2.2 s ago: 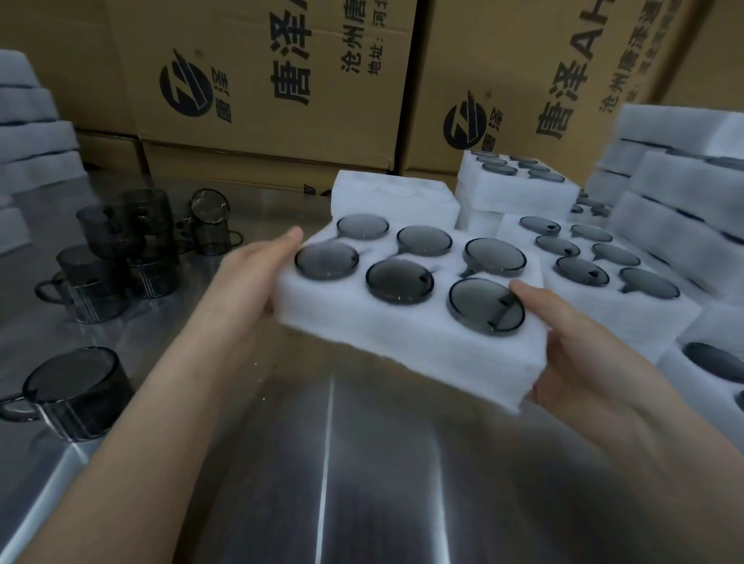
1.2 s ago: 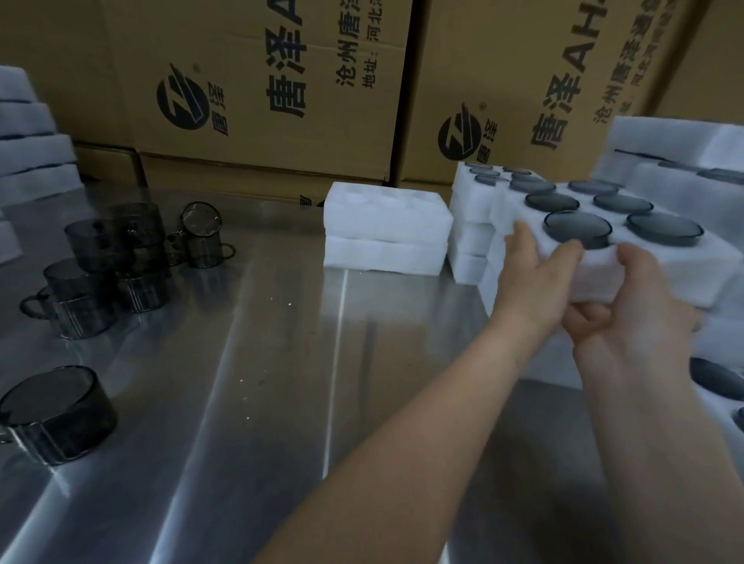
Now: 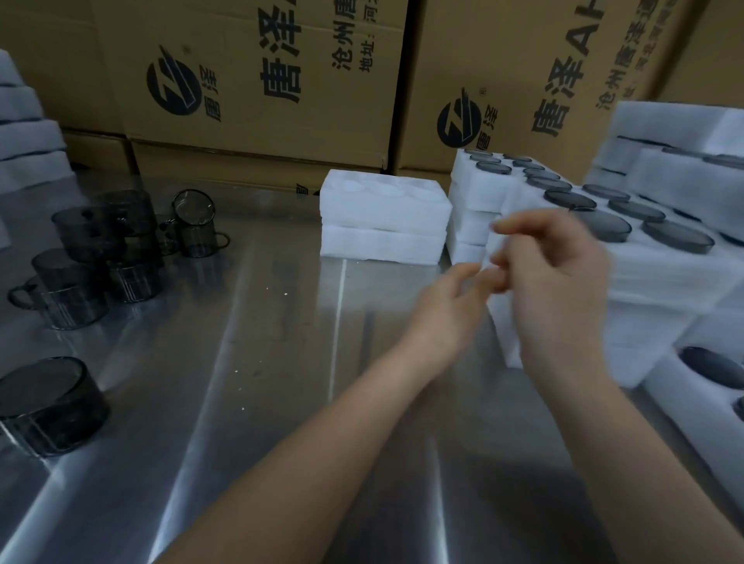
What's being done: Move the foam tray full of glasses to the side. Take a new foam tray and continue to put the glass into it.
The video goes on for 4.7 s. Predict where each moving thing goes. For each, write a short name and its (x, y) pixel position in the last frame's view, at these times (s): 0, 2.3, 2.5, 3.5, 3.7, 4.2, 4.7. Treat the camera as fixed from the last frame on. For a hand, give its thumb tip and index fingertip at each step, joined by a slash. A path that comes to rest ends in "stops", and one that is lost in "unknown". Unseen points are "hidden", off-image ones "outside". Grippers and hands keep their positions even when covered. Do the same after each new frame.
white foam tray with six slots: (385, 200) (373, 311) (372, 310) (394, 371) stops
smoky glass mug: (51, 405) (110, 390) (203, 320) (382, 291) (385, 292) (391, 302) (398, 294)
left hand: (500, 269)/(493, 271) (140, 412)/(98, 382) (224, 343)/(195, 317) (396, 317)/(394, 270) (394, 315)/(398, 273) (394, 337)/(412, 267) (409, 336)/(415, 267)
right hand: (512, 244)/(497, 223) (422, 335)/(426, 322) (420, 334)/(428, 328) (402, 265)/(383, 278) (402, 263)/(386, 277) (396, 259)/(401, 278) (367, 287)/(395, 272)

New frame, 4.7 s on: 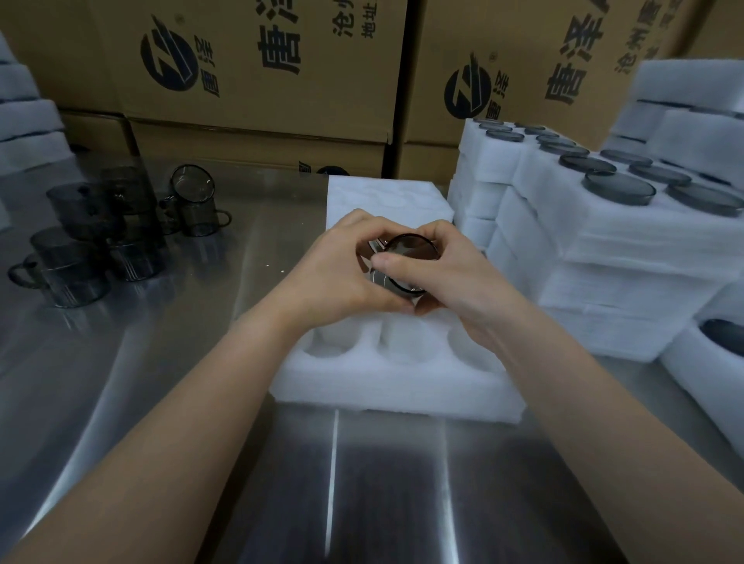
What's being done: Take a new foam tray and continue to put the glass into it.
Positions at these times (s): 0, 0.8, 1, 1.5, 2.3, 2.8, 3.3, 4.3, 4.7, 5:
smoky glass mug: (403, 264) (413, 270) (407, 257) (398, 254) (402, 256) (404, 254) (404, 252) (399, 244) (394, 237) (395, 236)
left hand: (416, 309)/(422, 236) (413, 308)/(426, 234) (413, 291)/(415, 222) (417, 285)/(401, 227) (416, 294)/(400, 245) (415, 290)/(405, 235) (399, 278)/(419, 212) (430, 283)/(404, 214) (379, 253)/(401, 210) (405, 260)/(394, 196)
right hand: (372, 259)/(401, 244) (417, 233)/(426, 254) (442, 205)/(416, 228) (408, 248)/(409, 218) (405, 261)/(408, 231) (437, 234)/(415, 229) (431, 220)/(408, 222) (426, 215)/(428, 238) (416, 221)/(410, 251) (441, 218)/(419, 244)

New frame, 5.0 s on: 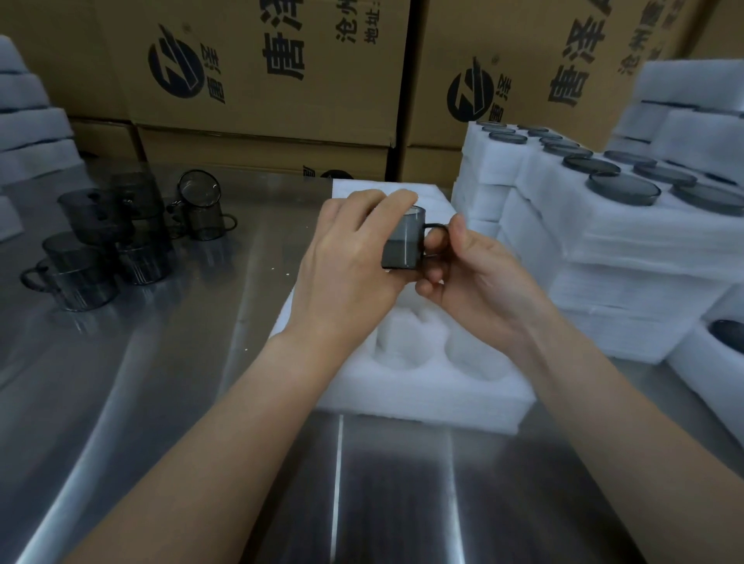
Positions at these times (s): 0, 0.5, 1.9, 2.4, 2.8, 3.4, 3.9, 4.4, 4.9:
smoky glass mug: (400, 238) (399, 243) (416, 240) (432, 251) (412, 247) (411, 247) (419, 248) (351, 257) (337, 269)
left hand: (409, 262)/(398, 198) (428, 278)/(408, 214) (444, 277)/(426, 200) (439, 279)/(427, 219) (443, 279)/(399, 185) (435, 278)/(433, 202) (313, 243)/(322, 228) (321, 268)/(340, 273) (316, 271)/(332, 275)
right hand: (445, 219)/(423, 245) (441, 212)/(425, 255) (449, 208)/(393, 218) (456, 216)/(428, 224) (443, 204)/(395, 220) (450, 206)/(420, 224) (423, 239)/(418, 221) (324, 244)/(340, 216) (310, 269)/(326, 257)

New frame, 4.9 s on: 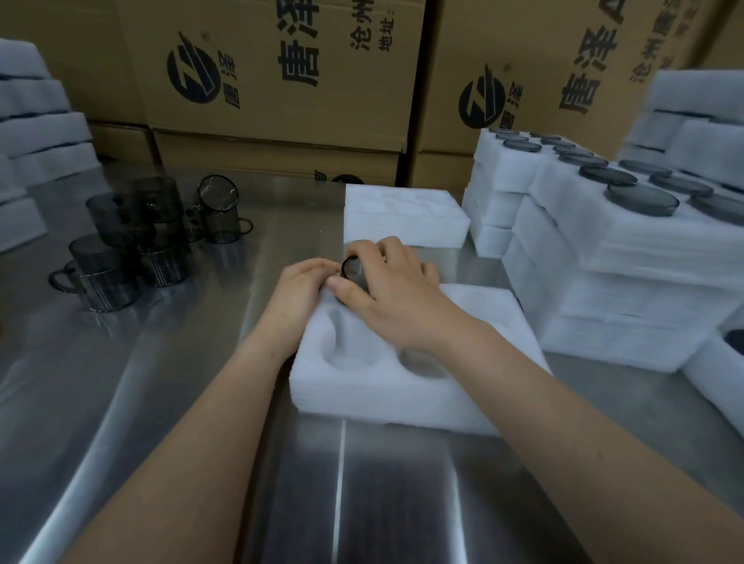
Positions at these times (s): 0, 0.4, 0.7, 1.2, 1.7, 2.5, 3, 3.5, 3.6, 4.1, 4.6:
smoky glass mug: (357, 274) (350, 291) (344, 280) (388, 309) stops
smoky glass mug: (217, 193) (217, 193) (217, 193) (218, 185) (244, 176) (304, 156) (432, 219) (430, 253) (432, 260) (417, 232) (419, 254)
left hand: (334, 276)/(351, 280) (329, 273)/(353, 274) (287, 242)/(290, 222) (245, 213)/(226, 190) (225, 208)/(213, 206) (302, 161)/(286, 139) (444, 257)/(404, 193) (433, 285)/(438, 216) (435, 290)/(440, 220) (421, 269)/(417, 211) (438, 280)/(422, 217)
right hand: (331, 274)/(345, 262) (324, 298)/(339, 262) (332, 282)/(340, 265) (330, 289)/(338, 271) (329, 290)/(339, 272) (369, 234)/(395, 192) (449, 212)/(418, 209) (443, 210)/(420, 234) (426, 217)/(423, 236) (415, 240)/(399, 224) (463, 206)/(427, 219)

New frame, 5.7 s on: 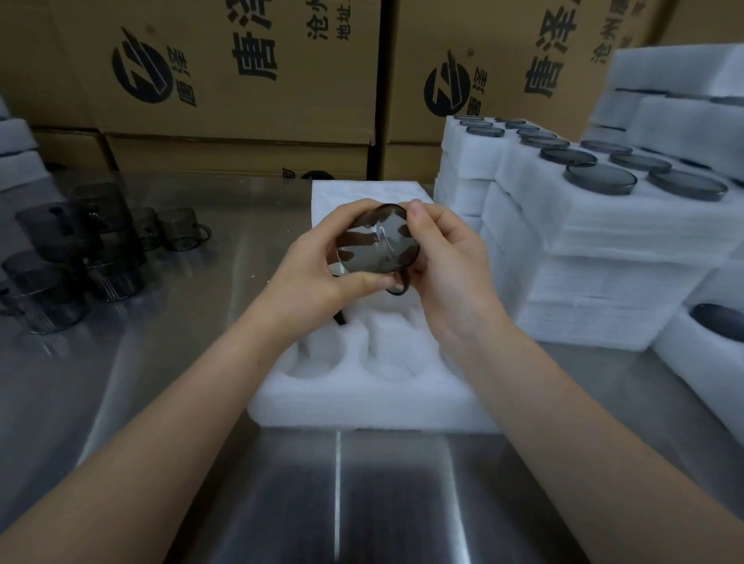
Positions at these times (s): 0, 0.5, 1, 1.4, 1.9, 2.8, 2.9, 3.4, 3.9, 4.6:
smoky glass mug: (377, 241) (371, 242) (347, 214) (343, 212) (359, 227) (384, 230) (383, 232) (389, 229) (374, 238) (378, 235)
left hand: (394, 283)/(387, 210) (389, 283)/(380, 214) (377, 242)/(346, 196) (351, 205)/(359, 212) (361, 217)/(355, 222) (385, 263)/(375, 184) (385, 265)/(375, 194) (390, 269)/(373, 200) (403, 271)/(377, 183) (399, 275)/(375, 185)
right hand: (408, 207)/(391, 214) (380, 217)/(392, 214) (378, 211)/(371, 249) (378, 219)/(354, 233) (383, 208)/(372, 242) (394, 202)/(371, 205) (400, 204)/(371, 208) (424, 204)/(386, 214) (398, 200)/(361, 211) (399, 195)/(341, 219)

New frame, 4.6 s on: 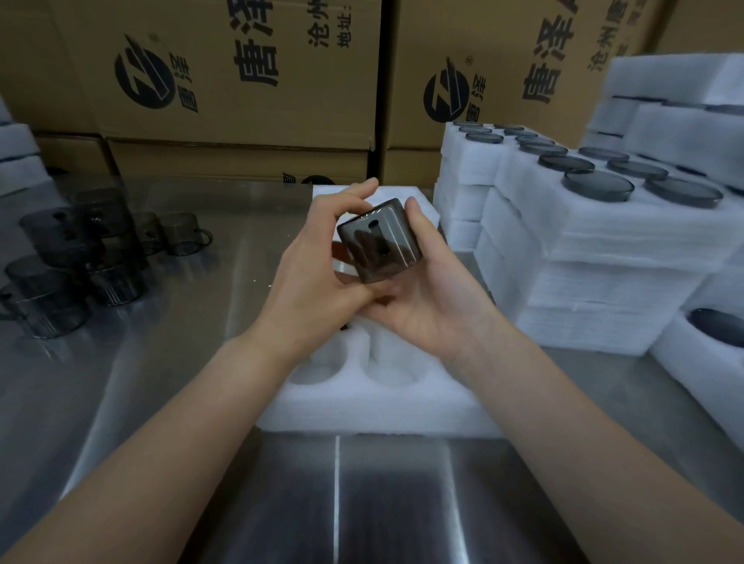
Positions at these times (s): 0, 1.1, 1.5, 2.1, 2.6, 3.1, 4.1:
smoky glass mug: (379, 241) (379, 229) (381, 237) (382, 230) (366, 229) (402, 238) (375, 296)
left hand: (400, 280)/(376, 193) (381, 269)/(369, 192) (392, 271)/(374, 197) (389, 268)/(369, 206) (358, 226)/(346, 219) (372, 255)/(368, 252) (325, 261)/(342, 267)
right hand: (400, 202)/(343, 225) (395, 212)/(375, 209) (394, 217)/(384, 219) (423, 208)/(385, 215) (342, 257)/(368, 181) (404, 219)/(403, 206) (362, 306)/(354, 271)

